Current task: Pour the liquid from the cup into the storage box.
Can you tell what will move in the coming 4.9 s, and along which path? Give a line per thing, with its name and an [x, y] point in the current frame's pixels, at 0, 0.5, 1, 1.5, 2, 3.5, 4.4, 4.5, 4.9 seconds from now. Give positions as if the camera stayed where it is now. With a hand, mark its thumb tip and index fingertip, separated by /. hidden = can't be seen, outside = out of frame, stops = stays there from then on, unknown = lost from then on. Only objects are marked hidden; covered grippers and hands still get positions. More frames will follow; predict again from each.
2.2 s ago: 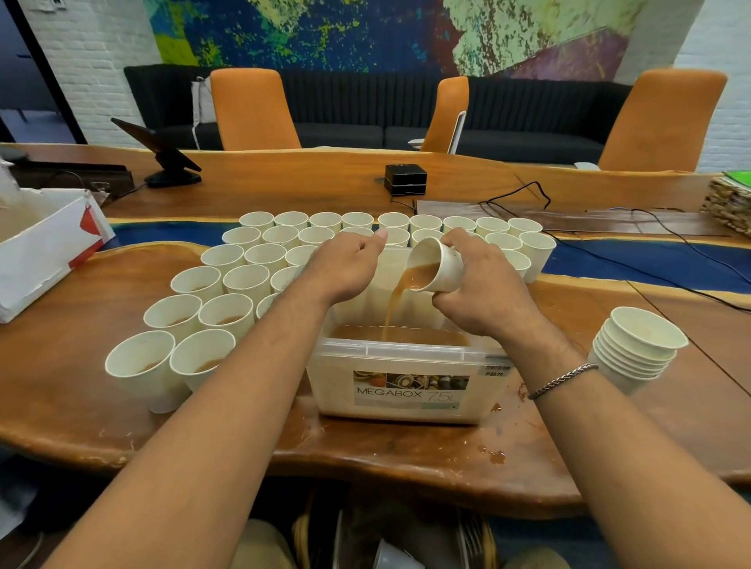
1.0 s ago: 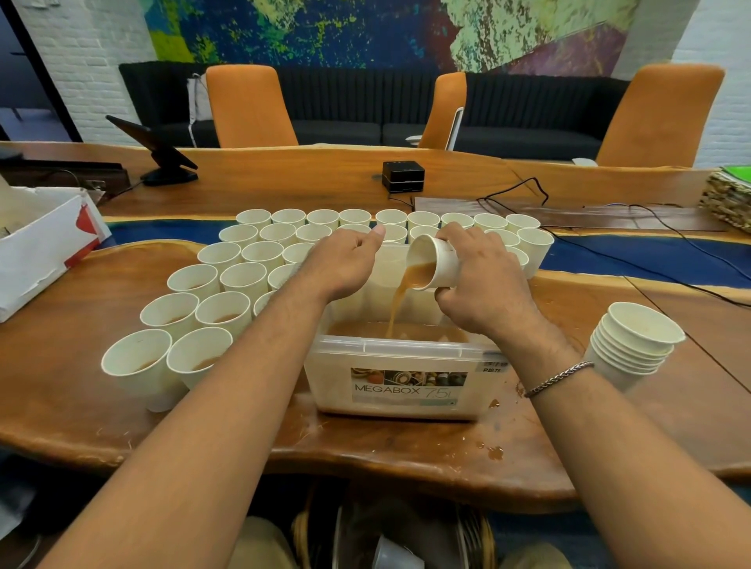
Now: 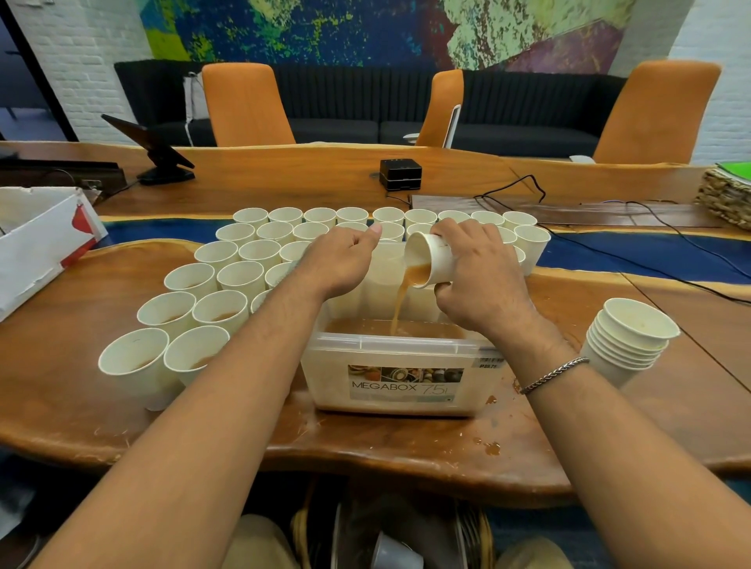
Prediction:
white paper cup: [429, 259] [429, 258] [431, 254] [438, 234] [454, 223] [644, 316] stops
left hand: [378, 221]/[372, 254] [376, 221]/[374, 255] [377, 221]/[372, 254] [379, 219]/[370, 263] [416, 190]/[434, 223] [578, 225]/[566, 228] [524, 220]/[524, 214] stops
right hand: [441, 286]/[434, 232] [438, 283]/[430, 227] [436, 278]/[433, 221] [446, 262]/[440, 205] [431, 247]/[469, 205] [615, 221]/[621, 217] [554, 234]/[550, 242] stops

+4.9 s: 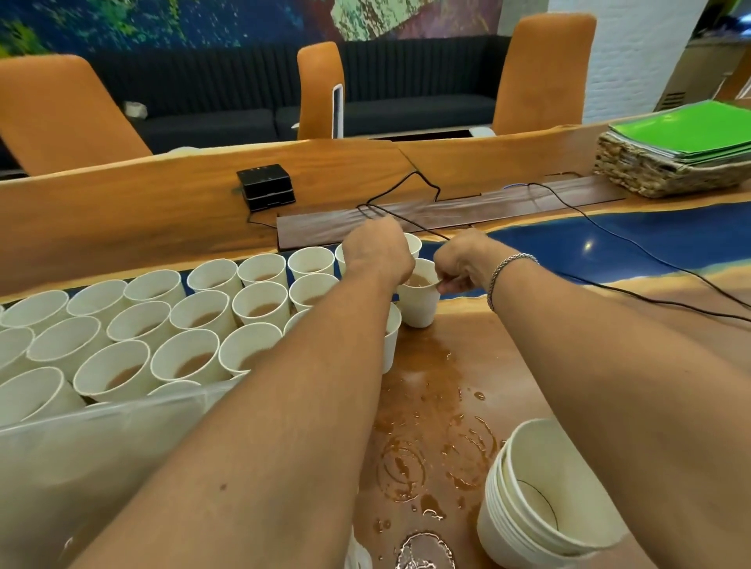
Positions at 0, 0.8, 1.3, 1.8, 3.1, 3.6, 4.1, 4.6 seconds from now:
white paper cup: [419, 292] [305, 239] outside [105, 499] [124, 480] [129, 475] [125, 481] [119, 485]
left hand: [398, 252]/[393, 246] [261, 140]/[251, 150] outside [38, 426]/[90, 392] outside/[75, 420] outside/[74, 424] outside/[74, 425] outside/[72, 425]
right hand: [443, 269]/[442, 278] [231, 136]/[325, 180] outside/[69, 398] [107, 545]/[140, 419] [154, 523]/[162, 420] [170, 511]/[165, 413] [169, 515]/[162, 414] [173, 510]/[156, 410]

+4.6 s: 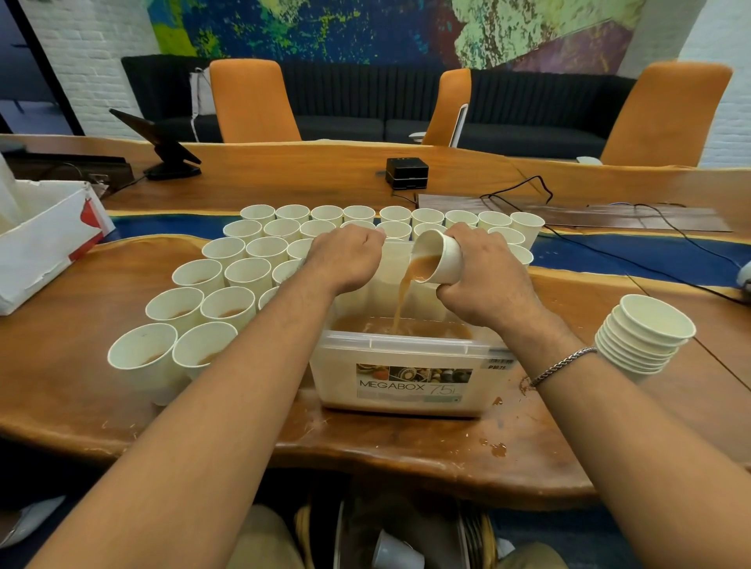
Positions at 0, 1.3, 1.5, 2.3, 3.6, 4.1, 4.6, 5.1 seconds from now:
white paper cup: [435, 257] [435, 256] [433, 256] [432, 254] [577, 204] [686, 260] [664, 308] [664, 308]
left hand: [371, 225]/[377, 248] [374, 224]/[380, 248] [373, 224]/[380, 247] [371, 226]/[377, 248] [553, 157]/[549, 207] [670, 209]/[668, 250] [622, 203]/[603, 235] [531, 191]/[522, 192]
right hand: [441, 285]/[443, 237] [444, 281]/[442, 227] [444, 280]/[440, 224] [448, 278]/[437, 222] [556, 211]/[598, 171] [674, 248]/[701, 220] [634, 213]/[655, 215] [551, 202]/[563, 210]

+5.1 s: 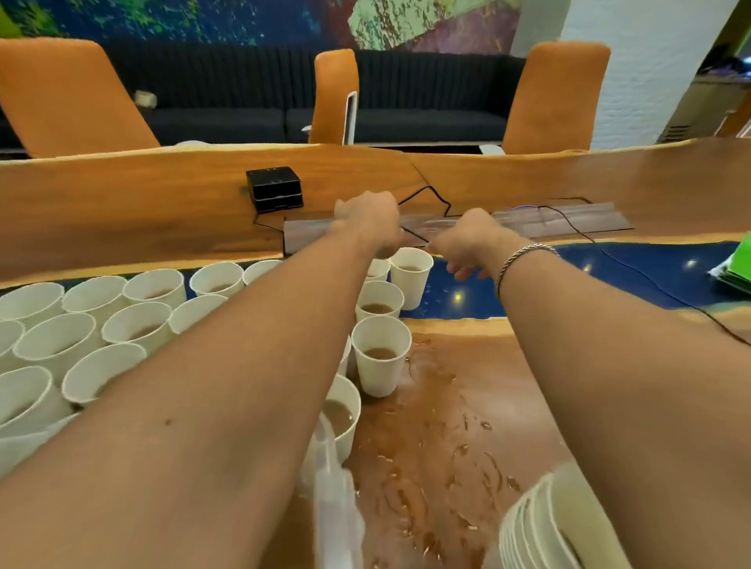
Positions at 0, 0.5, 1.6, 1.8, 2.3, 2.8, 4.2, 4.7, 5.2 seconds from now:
white paper cup: [411, 277] [411, 277] [102, 299] outside outside outside [78, 568] outside outside
left hand: [404, 228]/[394, 227] [389, 241]/[389, 238] [77, 139]/[105, 154] outside outside [3, 464]/[40, 459] outside outside outside
right hand: [431, 243]/[448, 254] [433, 262]/[429, 276] [90, 250]/[135, 227] outside/[13, 351] outside/[89, 479] outside/[91, 481] outside/[144, 451] outside/[141, 440] outside/[131, 446]

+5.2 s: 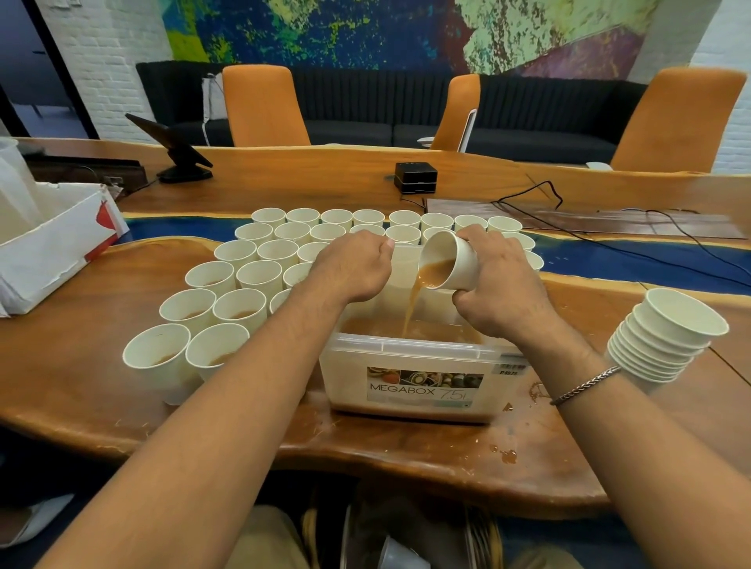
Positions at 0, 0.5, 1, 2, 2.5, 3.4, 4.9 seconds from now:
white paper cup: [449, 260] [447, 265] [448, 264] [448, 258] [440, 267] [728, 239] [691, 311]
left hand: [386, 235]/[377, 266] [386, 238]/[377, 264] [385, 239]/[377, 264] [383, 240]/[374, 266] [388, 239]/[382, 267] [724, 180]/[714, 241] [511, 241]/[511, 234]
right hand: [453, 295]/[455, 234] [449, 299]/[451, 234] [453, 296]/[452, 235] [464, 287]/[452, 227] [442, 301]/[454, 255] [697, 234]/outside [534, 263]/[543, 266]

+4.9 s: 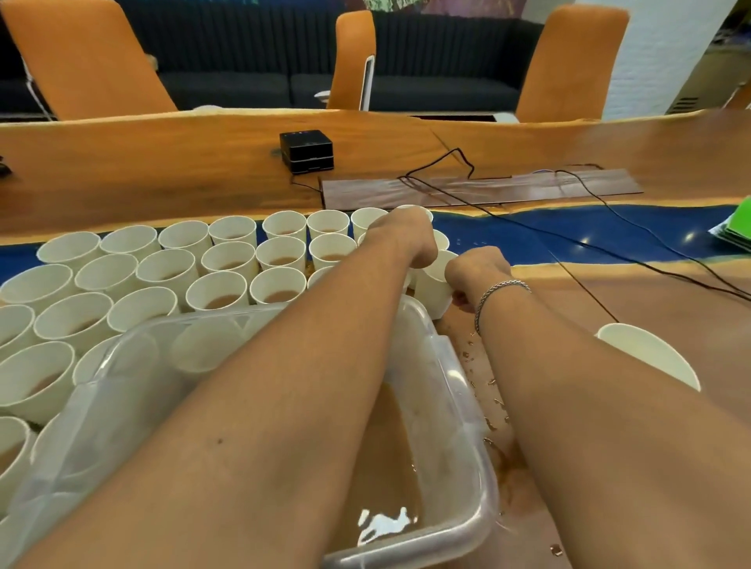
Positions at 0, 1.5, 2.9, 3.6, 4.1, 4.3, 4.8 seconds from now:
white paper cup: [435, 284] [325, 332] [323, 329] [323, 335] stops
left hand: [419, 249]/[418, 238] [215, 268]/[237, 299] [217, 296]/[238, 336] [215, 295]/[235, 329] [216, 295]/[239, 334] [216, 296]/[241, 326] [217, 294]/[244, 320]
right hand: [449, 271]/[460, 272] [285, 371]/[332, 271] [325, 383]/[323, 285] [337, 381]/[326, 286] [339, 380]/[327, 286] [340, 378]/[328, 283] [346, 375]/[324, 287]

